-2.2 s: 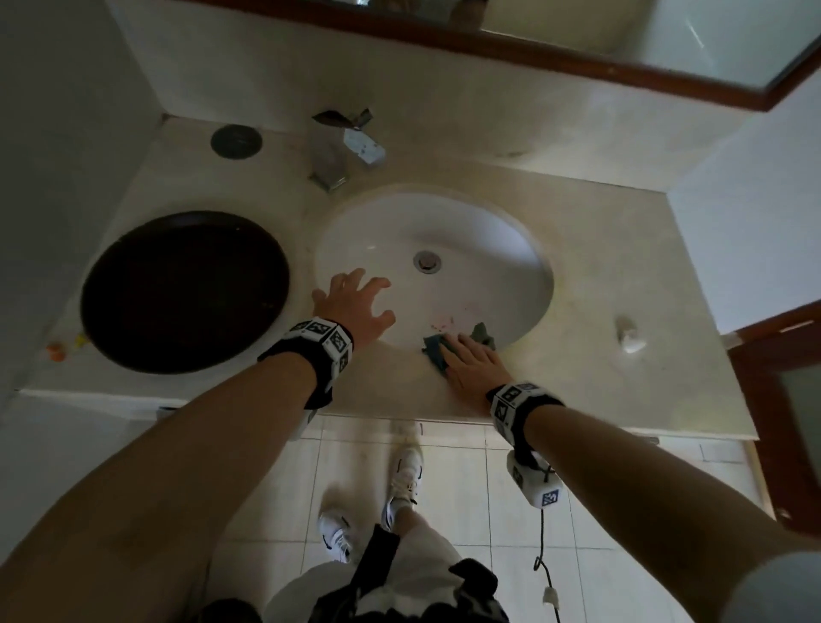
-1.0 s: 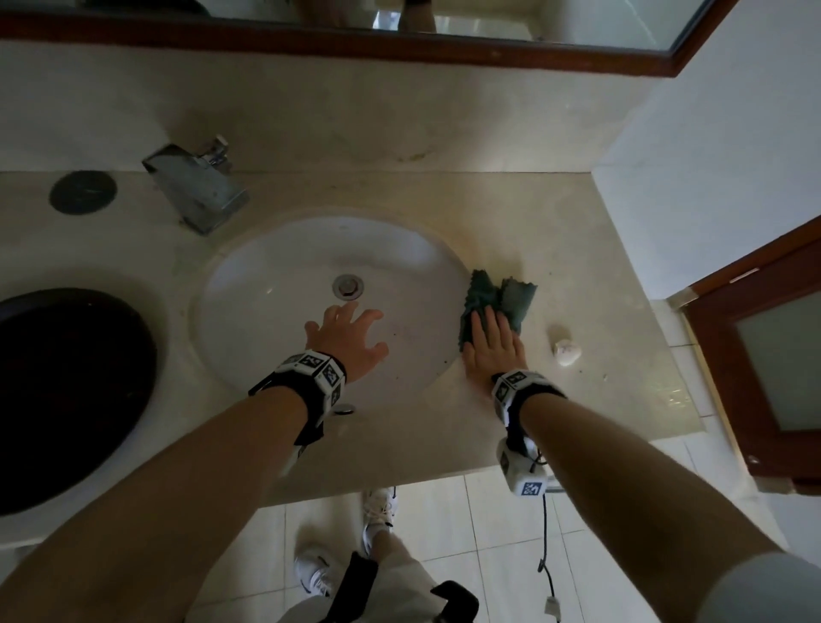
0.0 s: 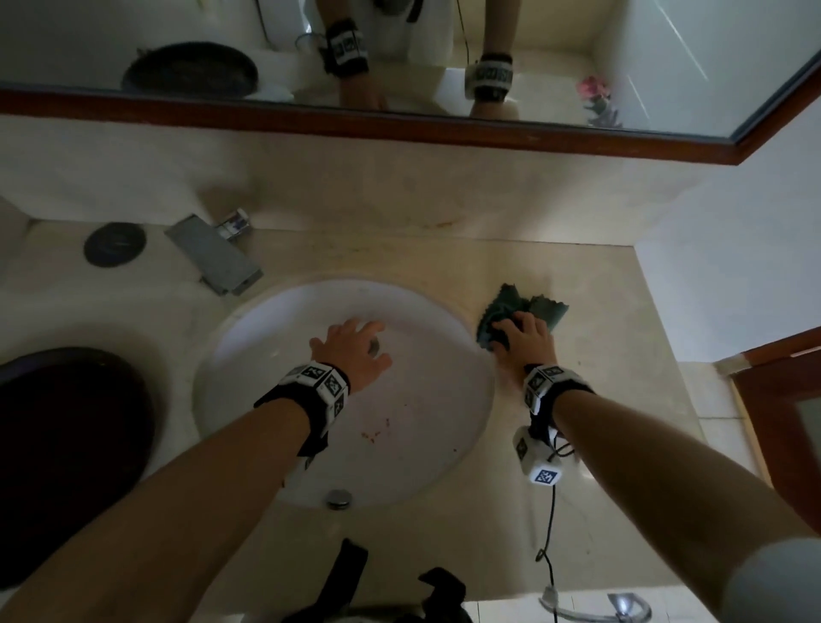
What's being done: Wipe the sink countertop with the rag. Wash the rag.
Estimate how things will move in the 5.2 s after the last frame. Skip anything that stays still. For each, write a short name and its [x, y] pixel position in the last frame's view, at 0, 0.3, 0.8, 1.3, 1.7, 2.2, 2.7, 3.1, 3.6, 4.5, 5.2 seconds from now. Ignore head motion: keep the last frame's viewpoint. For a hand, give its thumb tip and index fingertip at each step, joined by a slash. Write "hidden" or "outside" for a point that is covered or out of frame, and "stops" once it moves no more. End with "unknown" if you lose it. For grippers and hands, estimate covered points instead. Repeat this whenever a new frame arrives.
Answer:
dark green rag: [517, 312] [447, 318] [307, 335] [277, 345] [268, 345] [257, 332] [262, 330] [268, 334] [286, 323] [287, 348] [285, 331]
left hand: [390, 354]/[382, 324] [356, 351]/[346, 318] [283, 330]/[273, 300] [258, 321]/[247, 336] [253, 315]/[250, 323] [243, 309]/[246, 312] [245, 298]/[249, 290] [252, 296]/[258, 292] [260, 297]/[264, 295] [235, 322]/[256, 314] [246, 317]/[254, 311]
right hand: [493, 341]/[497, 324] [436, 314]/[431, 323] [313, 303]/[300, 309] [282, 305]/[278, 310] [291, 268]/[294, 276] [243, 214]/[246, 216] [251, 207]/[252, 217] [283, 315]/[267, 310] [283, 293]/[278, 295] [272, 302]/[280, 310] [283, 300]/[281, 305]

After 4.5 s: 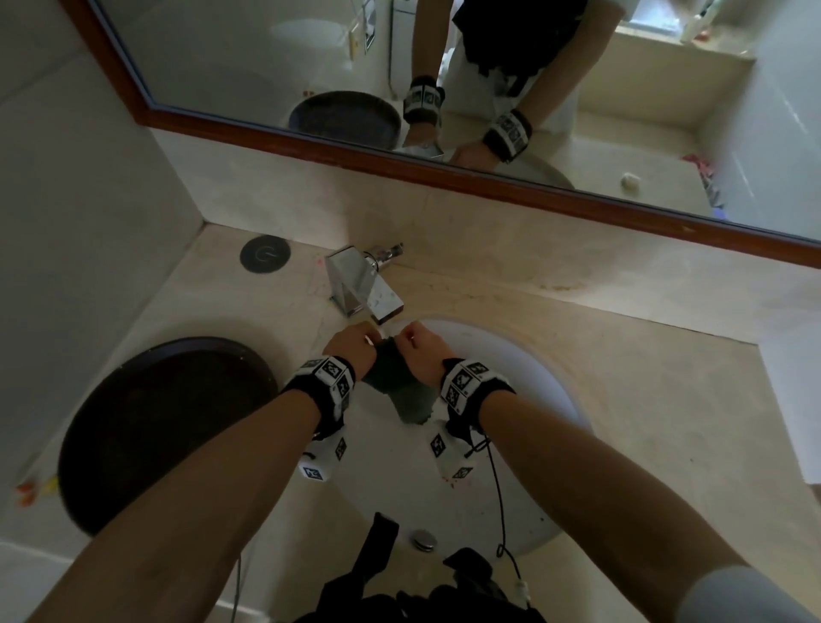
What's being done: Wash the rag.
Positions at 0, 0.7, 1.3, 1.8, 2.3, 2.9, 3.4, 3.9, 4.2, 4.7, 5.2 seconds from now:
dark green rag: [402, 380] [402, 364] [430, 362] [394, 359] [388, 358] [426, 346] [345, 363] [418, 353] [444, 347] [353, 362] [389, 355]
left hand: [361, 346]/[377, 342] [371, 343]/[375, 338] [380, 332]/[386, 329] [339, 324]/[342, 325] [336, 326]/[337, 325] [366, 328]/[368, 330] [278, 327]/[285, 330] [357, 324]/[363, 326] [378, 319]/[380, 321] [285, 333]/[294, 338] [330, 325]/[337, 330]
right hand: [398, 335]/[402, 343] [407, 335]/[406, 339] [437, 336]/[443, 340] [405, 335]/[409, 344] [423, 318]/[429, 332] [466, 312]/[467, 329] [389, 321]/[389, 325] [461, 306]/[464, 318] [483, 303]/[486, 315] [395, 313]/[399, 326] [428, 302]/[433, 312]

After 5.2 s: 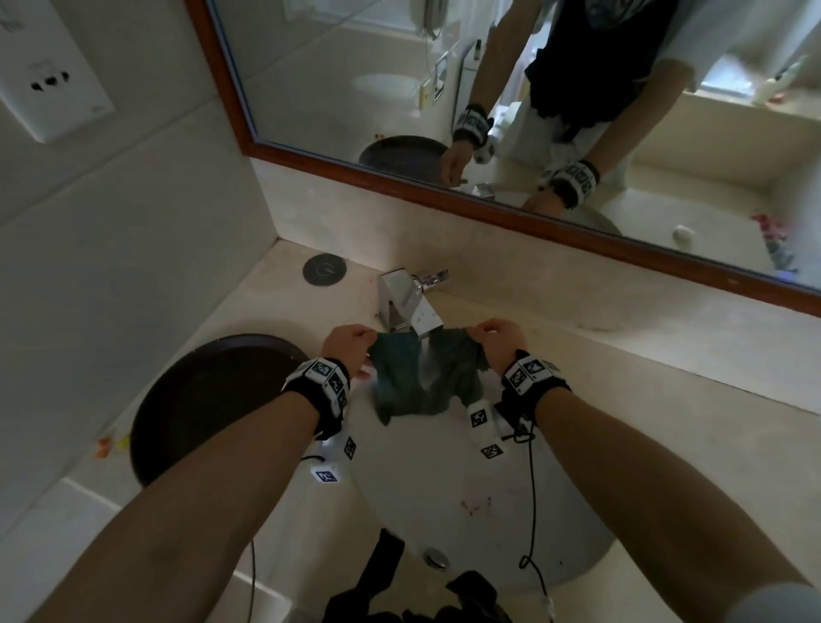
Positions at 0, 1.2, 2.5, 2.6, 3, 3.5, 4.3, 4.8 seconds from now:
dark green rag: [425, 371] [425, 348] [459, 372] [464, 373] [476, 360] [476, 365] [476, 362] [511, 373]
left hand: [375, 335]/[380, 341] [390, 324]/[396, 326] [441, 339]/[434, 325] [450, 339]/[445, 328] [467, 331]/[467, 324] [471, 321]/[471, 314] [493, 345]/[486, 344] [500, 399]/[495, 389]
right hand: [466, 326]/[470, 336] [455, 294]/[444, 281] [472, 334]/[467, 304] [477, 336]/[467, 302] [499, 326]/[493, 297] [481, 329]/[471, 320] [485, 326]/[475, 320] [541, 343]/[531, 344]

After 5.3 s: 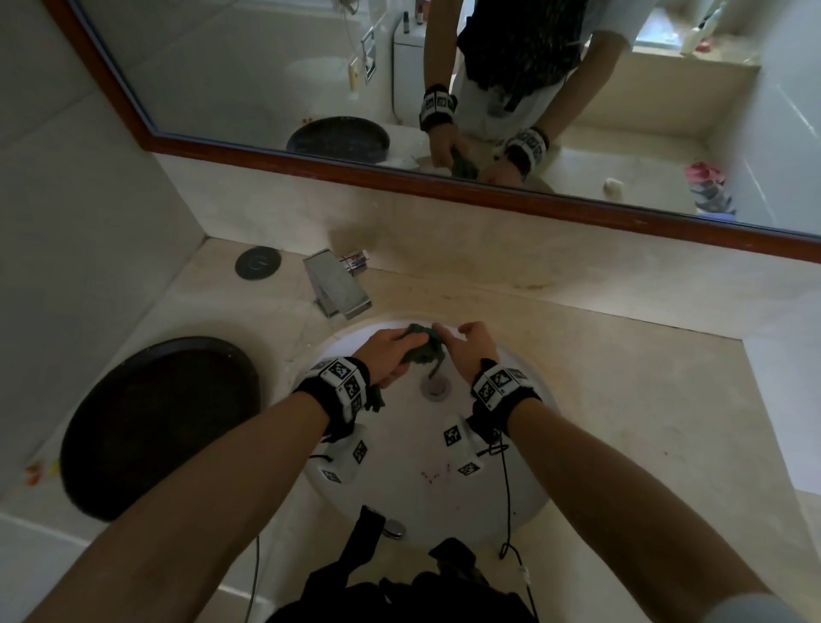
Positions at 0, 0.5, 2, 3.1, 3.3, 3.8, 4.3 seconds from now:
dark green rag: [422, 348] [410, 349] [419, 354] [436, 365] [425, 365] [330, 376] [202, 386]
left hand: [423, 333]/[425, 348] [408, 319]/[395, 348] [396, 345]/[392, 348] [400, 354]/[388, 356] [386, 353]/[375, 353] [294, 370]/[283, 371] [165, 390]/[155, 393]
right hand: [437, 321]/[451, 333] [425, 306]/[406, 350] [420, 330]/[435, 359] [422, 341]/[430, 362] [417, 352]/[418, 357] [327, 362]/[333, 357] [206, 387]/[213, 368]

